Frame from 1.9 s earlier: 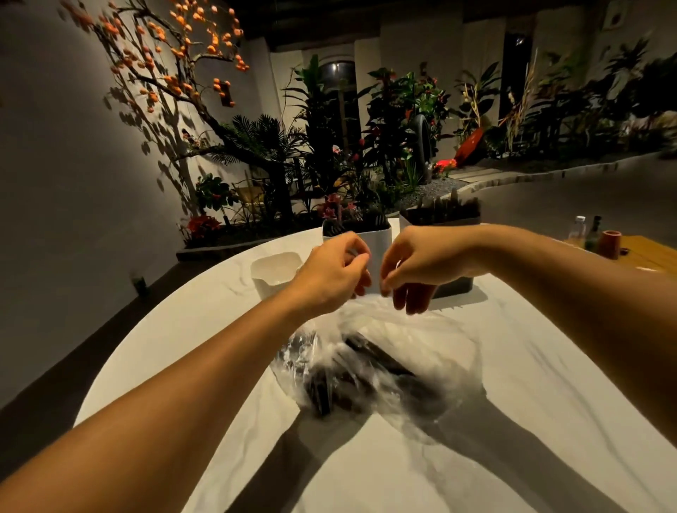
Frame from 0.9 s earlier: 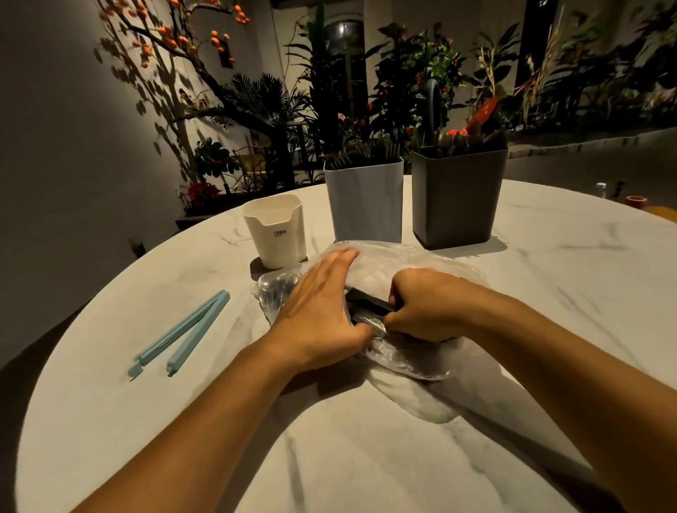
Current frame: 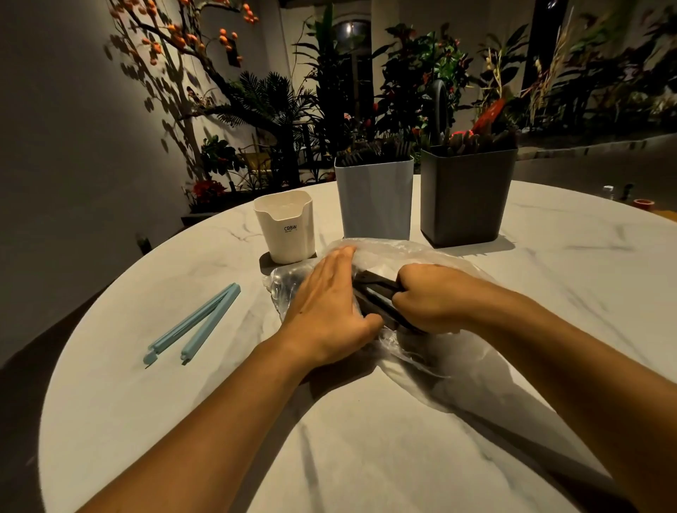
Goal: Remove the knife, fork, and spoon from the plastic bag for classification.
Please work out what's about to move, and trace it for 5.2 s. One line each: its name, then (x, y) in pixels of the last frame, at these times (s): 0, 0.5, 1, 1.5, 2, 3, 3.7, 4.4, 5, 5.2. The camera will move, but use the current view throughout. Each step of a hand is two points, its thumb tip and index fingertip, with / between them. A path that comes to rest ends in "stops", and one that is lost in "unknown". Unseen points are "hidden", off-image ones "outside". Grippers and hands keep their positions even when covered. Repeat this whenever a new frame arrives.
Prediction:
clear plastic bag: (391, 333) (397, 339) (381, 321) (394, 322) stops
bunch of black plastic knives: (386, 301) (411, 299) (440, 278) (408, 275) (392, 277) (357, 272) (358, 277) (344, 263) (382, 292) (376, 298)
black plastic fork: hidden (412, 291) (440, 264) (414, 260) (406, 266) (415, 249) (434, 253) (474, 205) (430, 244) (439, 243)
small clear plastic spoon: hidden hidden hidden hidden (385, 287) (363, 282) (368, 288) (357, 286) (382, 308) (366, 313)
left hand: (380, 313)/(355, 239) (365, 278)/(353, 246) (312, 260)/(314, 253) (391, 228)/(406, 250) (373, 239)/(408, 249) (350, 244)/(377, 248) (354, 246)/(385, 248) (350, 237)/(386, 247) (390, 253)/(421, 268) (396, 263)/(416, 286)
right hand: (391, 296)/(391, 296) (388, 293)/(380, 301) (419, 276)/(402, 285) (389, 258)/(375, 274) (377, 256)/(358, 263) (401, 235)/(392, 253) (388, 260)/(386, 250) (414, 193)/(407, 195) (387, 241)/(382, 254) (386, 224)/(391, 232)

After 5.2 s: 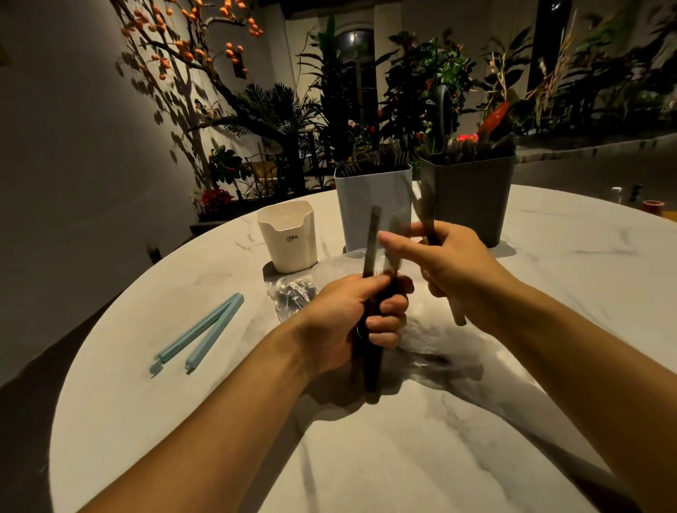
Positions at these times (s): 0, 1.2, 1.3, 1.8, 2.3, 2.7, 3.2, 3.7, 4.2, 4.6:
bunch of black plastic knives: (374, 307) (328, 272) (333, 272) (381, 297) (397, 299) (411, 275) (444, 229) (474, 137) (475, 78) (474, 124)
black plastic fork: (436, 252) (431, 264) (422, 272) (441, 243) (443, 239) (461, 217) (497, 155) (537, 53) outside (486, 75)
small clear plastic spoon: (365, 323) (312, 237) (318, 240) (346, 251) (376, 264) (365, 256) (401, 174) (435, 94) (469, 17) (455, 92)
left hand: (394, 272)/(413, 295) (323, 232)/(351, 239) (333, 235)/(362, 246) (385, 258)/(398, 289) (393, 257)/(422, 287) (374, 221)/(420, 241) (440, 191)/(456, 210) (480, 90)/(479, 117) (488, 33)/(494, 49) (467, 110)/(465, 127)
right hand: (383, 235)/(389, 242) (374, 264)/(383, 283) (363, 288)/(377, 303) (391, 218)/(388, 244) (397, 231)/(399, 254) (413, 210)/(409, 234) (434, 159)/(433, 181) (477, 67)/(470, 80) (488, 20)/(481, 26) (464, 106)/(469, 105)

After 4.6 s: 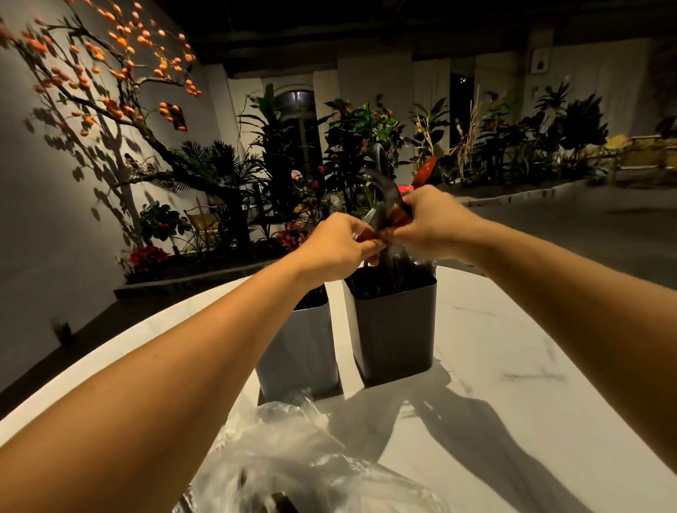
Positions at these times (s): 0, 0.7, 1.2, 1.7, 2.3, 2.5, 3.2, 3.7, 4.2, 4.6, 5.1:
black plastic fork: (396, 206) (349, 221) (274, 228) (292, 267) (296, 293) hidden hidden hidden hidden hidden hidden
small clear plastic spoon: (367, 219) (302, 205) (236, 208) (260, 229) (276, 255) (250, 266) (147, 318) (168, 339) (182, 364) hidden hidden
left hand: (381, 239)/(381, 254) (333, 215)/(338, 239) (278, 246)/(275, 246) (295, 257)/(293, 253) (289, 286)/(289, 284) (236, 224)/(268, 274) (136, 262)/(161, 309) (149, 306)/(155, 301) (179, 351)/(175, 349) (154, 339)/(162, 339) outside/(294, 502)
right hand: (377, 236)/(383, 234) (335, 189)/(322, 223) (287, 175)/(280, 173) (289, 244)/(281, 242) (298, 281)/(290, 289) (264, 248)/(256, 241) (143, 324)/(150, 318) (162, 340)/(162, 339) (201, 345)/(186, 341) (195, 352)/(189, 345) outside

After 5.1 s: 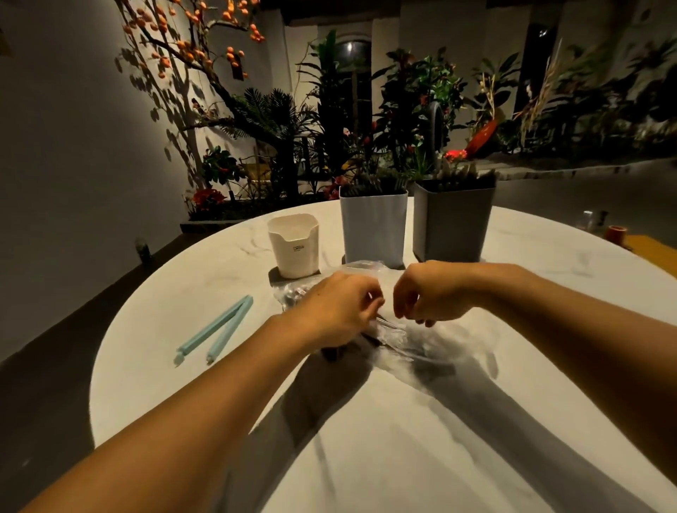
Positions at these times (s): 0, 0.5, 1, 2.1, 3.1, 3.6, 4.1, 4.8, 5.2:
clear plastic bag: (391, 333) (378, 341) (382, 355) (377, 340) (375, 340) (377, 344) (381, 344) (373, 336) (388, 341)
bunch of black plastic forks and a knife: hidden hidden (362, 319) (378, 312) (379, 311) (370, 312) (382, 310) (381, 305) (403, 273)
left hand: (384, 300)/(384, 299) (349, 343)/(359, 308) (357, 362)/(371, 287) (354, 311)/(370, 281) (341, 287)/(349, 268) (348, 301)/(359, 283) (365, 307)/(350, 273) (304, 286)/(327, 277) (354, 305)/(360, 290)
right hand: (407, 312)/(395, 315) (355, 320)/(375, 319) (345, 338)/(366, 318) (379, 323)/(382, 305) (384, 323)/(373, 309) (383, 331)/(381, 308) (386, 323)/(381, 316) (376, 315)/(368, 308) (395, 253)/(383, 246)

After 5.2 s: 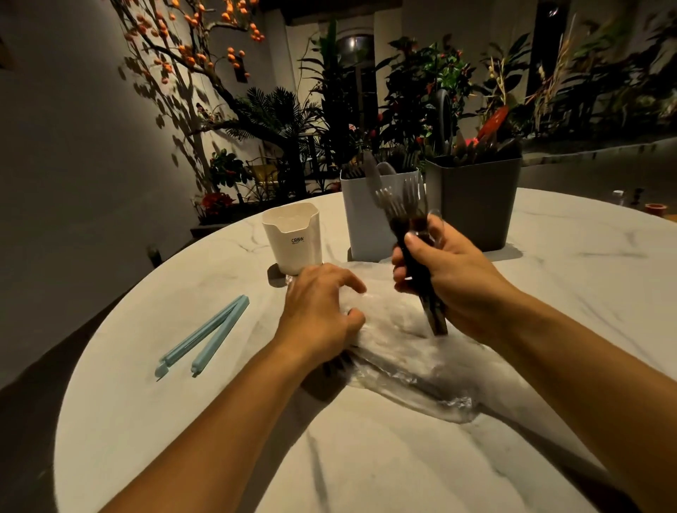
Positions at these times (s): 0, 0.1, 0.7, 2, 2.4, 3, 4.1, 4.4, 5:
bunch of black plastic forks and a knife: (415, 259) (422, 253) (414, 252) (369, 275) (364, 288) (300, 256) (361, 310) (351, 315) (350, 314)
bunch of small clear plastic spoons: (394, 185) (405, 186) (378, 196) hidden hidden (226, 217) (405, 234) (389, 241) (388, 245)
left hand: (359, 301)/(365, 283) (361, 289)/(369, 273) (400, 264)/(412, 258) (361, 230)/(384, 242) (340, 235)/(370, 252) (269, 214)/(294, 226) (389, 241)/(386, 268) (376, 241)/(377, 270) (364, 244)/(369, 272)
right hand: (404, 235)/(389, 228) (414, 228)/(399, 222) (405, 210)/(385, 233) (364, 250)/(355, 279) (360, 256)/(339, 290) (378, 254)/(361, 299) (436, 207)/(419, 210) (399, 234)/(376, 223) (391, 255)/(385, 243)

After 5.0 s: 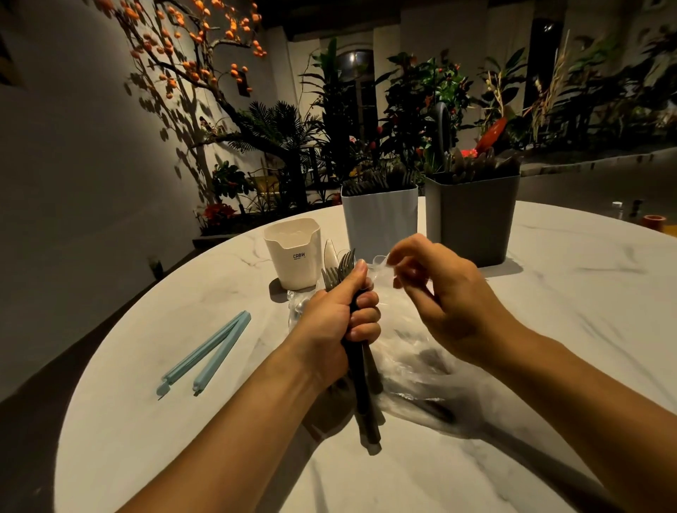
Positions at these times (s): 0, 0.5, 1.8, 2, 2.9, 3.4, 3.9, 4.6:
bunch of black plastic forks and a knife: (352, 333) (347, 342) (349, 346) (350, 347) (350, 336) (357, 342) (366, 346) (368, 334)
bunch of small clear plastic spoons: (389, 264) (388, 287) (428, 281) (426, 301) (403, 301) (391, 282) (394, 283) (414, 306)
left hand: (366, 263)/(371, 291) (373, 273)/(371, 304) (384, 282)/(398, 291) (387, 286)/(379, 295) (398, 281)/(388, 296) (377, 271)/(392, 293) (372, 280)/(399, 294) (363, 279)/(385, 297)
right hand: (392, 274)/(386, 262) (388, 297)/(376, 279) (426, 244)/(413, 257) (405, 266)/(394, 274) (375, 314)/(370, 295) (389, 297)/(381, 277) (373, 287)/(380, 294) (405, 267)/(399, 269)

